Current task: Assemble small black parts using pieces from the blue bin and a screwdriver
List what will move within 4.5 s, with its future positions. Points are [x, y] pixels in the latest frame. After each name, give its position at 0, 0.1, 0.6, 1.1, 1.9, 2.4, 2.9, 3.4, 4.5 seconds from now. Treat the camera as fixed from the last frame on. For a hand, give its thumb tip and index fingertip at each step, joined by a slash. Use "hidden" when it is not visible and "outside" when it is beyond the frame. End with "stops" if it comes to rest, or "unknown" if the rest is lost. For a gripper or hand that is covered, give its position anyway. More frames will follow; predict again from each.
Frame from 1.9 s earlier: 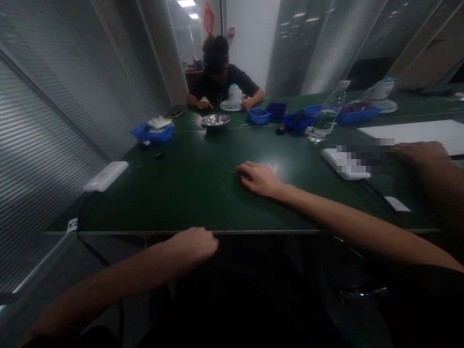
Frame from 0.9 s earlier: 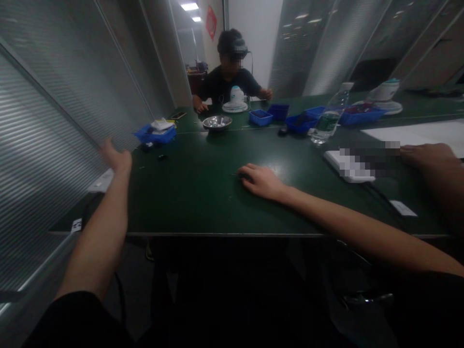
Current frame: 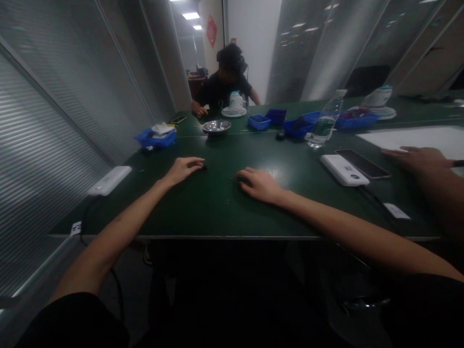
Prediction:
small black plastic part: [204, 167] [219, 174] [226, 180] [226, 183] [228, 181] [226, 180] [183, 161] [162, 159] [162, 159]
left hand: [200, 169]/[204, 162] [214, 174]/[219, 164] [222, 179]/[229, 170] [223, 181]/[231, 171] [226, 185]/[230, 174] [222, 183]/[225, 179] [181, 165]/[182, 161] [155, 166]/[157, 163] [157, 157]/[159, 155]

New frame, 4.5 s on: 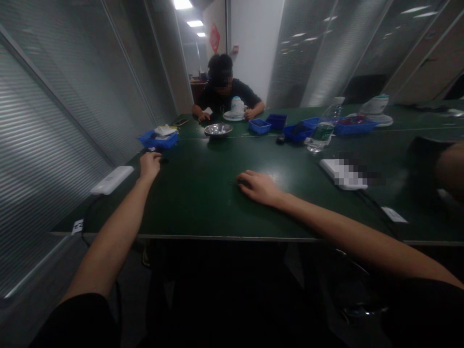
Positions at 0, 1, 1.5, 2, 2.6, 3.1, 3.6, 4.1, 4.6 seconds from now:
small black plastic part: [164, 159] [165, 162] [164, 162] [164, 162] [166, 161] [174, 163] [220, 177] [226, 183] [228, 185]
left hand: [159, 158]/[161, 156] [165, 162]/[164, 159] [162, 162]/[163, 160] [163, 162]/[163, 160] [166, 163]/[166, 161] [172, 164]/[173, 162] [215, 179]/[220, 176] [220, 183]/[228, 181] [224, 186]/[231, 183]

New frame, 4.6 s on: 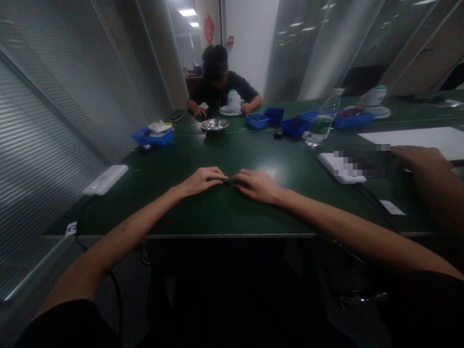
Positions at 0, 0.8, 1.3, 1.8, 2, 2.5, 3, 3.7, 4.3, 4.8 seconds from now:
small black plastic part: [226, 182] [225, 181] [225, 181] [199, 165] [174, 160] [156, 160] [156, 160] [157, 160] [154, 160] [161, 161]
left hand: [221, 183]/[229, 180] [221, 183]/[232, 174] [221, 184]/[229, 181] [195, 167]/[201, 164] [171, 162]/[174, 158] [150, 164]/[150, 158] [149, 159]/[150, 160] [158, 160]/[158, 159] [155, 162]/[153, 158] [162, 161]/[161, 159]
right hand: [238, 187]/[231, 182] [239, 182]/[233, 174] [242, 179]/[238, 171] stops

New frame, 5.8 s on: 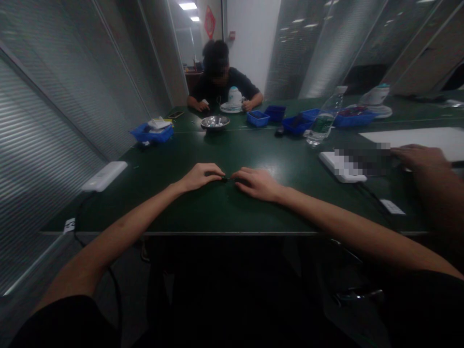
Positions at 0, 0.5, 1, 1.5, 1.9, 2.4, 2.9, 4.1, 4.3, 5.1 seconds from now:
small black plastic part: [224, 179] [224, 179] [225, 178] [226, 179] [226, 178] [225, 177] [224, 175] [171, 156] [192, 161] [224, 176]
left hand: [221, 179]/[225, 177] [221, 179]/[226, 177] [220, 180]/[227, 177] [222, 181]/[229, 178] [222, 180]/[230, 170] [221, 180]/[229, 168] [221, 176]/[227, 173] [171, 157]/[170, 156] [192, 162]/[193, 160] [222, 177]/[226, 176]

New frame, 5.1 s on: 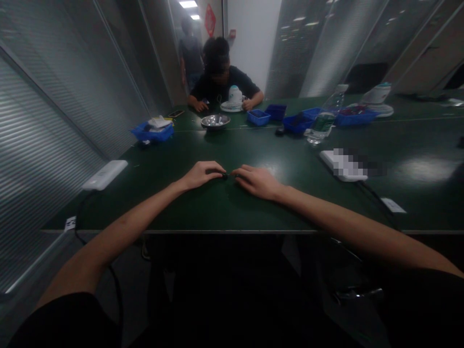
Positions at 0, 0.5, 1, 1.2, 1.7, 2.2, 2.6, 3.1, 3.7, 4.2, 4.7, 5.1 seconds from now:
small black plastic part: [225, 175] [224, 174] [224, 175] [226, 176] [226, 176] [225, 174] [220, 168] [160, 155] [156, 156] [209, 164] [224, 176] [226, 177]
left hand: [222, 176]/[226, 174] [222, 175]/[225, 174] [222, 176]/[226, 174] [222, 176]/[227, 174] [223, 178]/[230, 173] [221, 175]/[228, 168] [216, 169]/[221, 168] [160, 156]/[161, 155] [157, 157]/[155, 155] [207, 166]/[209, 162] [221, 176]/[225, 175] [223, 178]/[228, 177]

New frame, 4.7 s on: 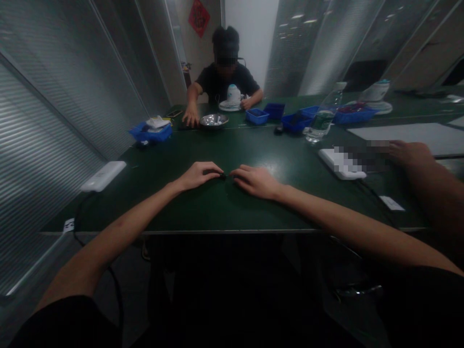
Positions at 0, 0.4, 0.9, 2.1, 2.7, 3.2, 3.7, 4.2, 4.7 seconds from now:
small black plastic part: [223, 176] [225, 176] [225, 177] [224, 173] [157, 152] [158, 152] [219, 168] [226, 177] [227, 177]
left hand: [220, 176]/[224, 175] [221, 178]/[226, 177] [222, 178]/[227, 176] [219, 174]/[227, 170] [157, 154]/[158, 152] [159, 154]/[159, 150] [216, 170]/[220, 165] [222, 179]/[228, 174] [223, 178]/[230, 174]

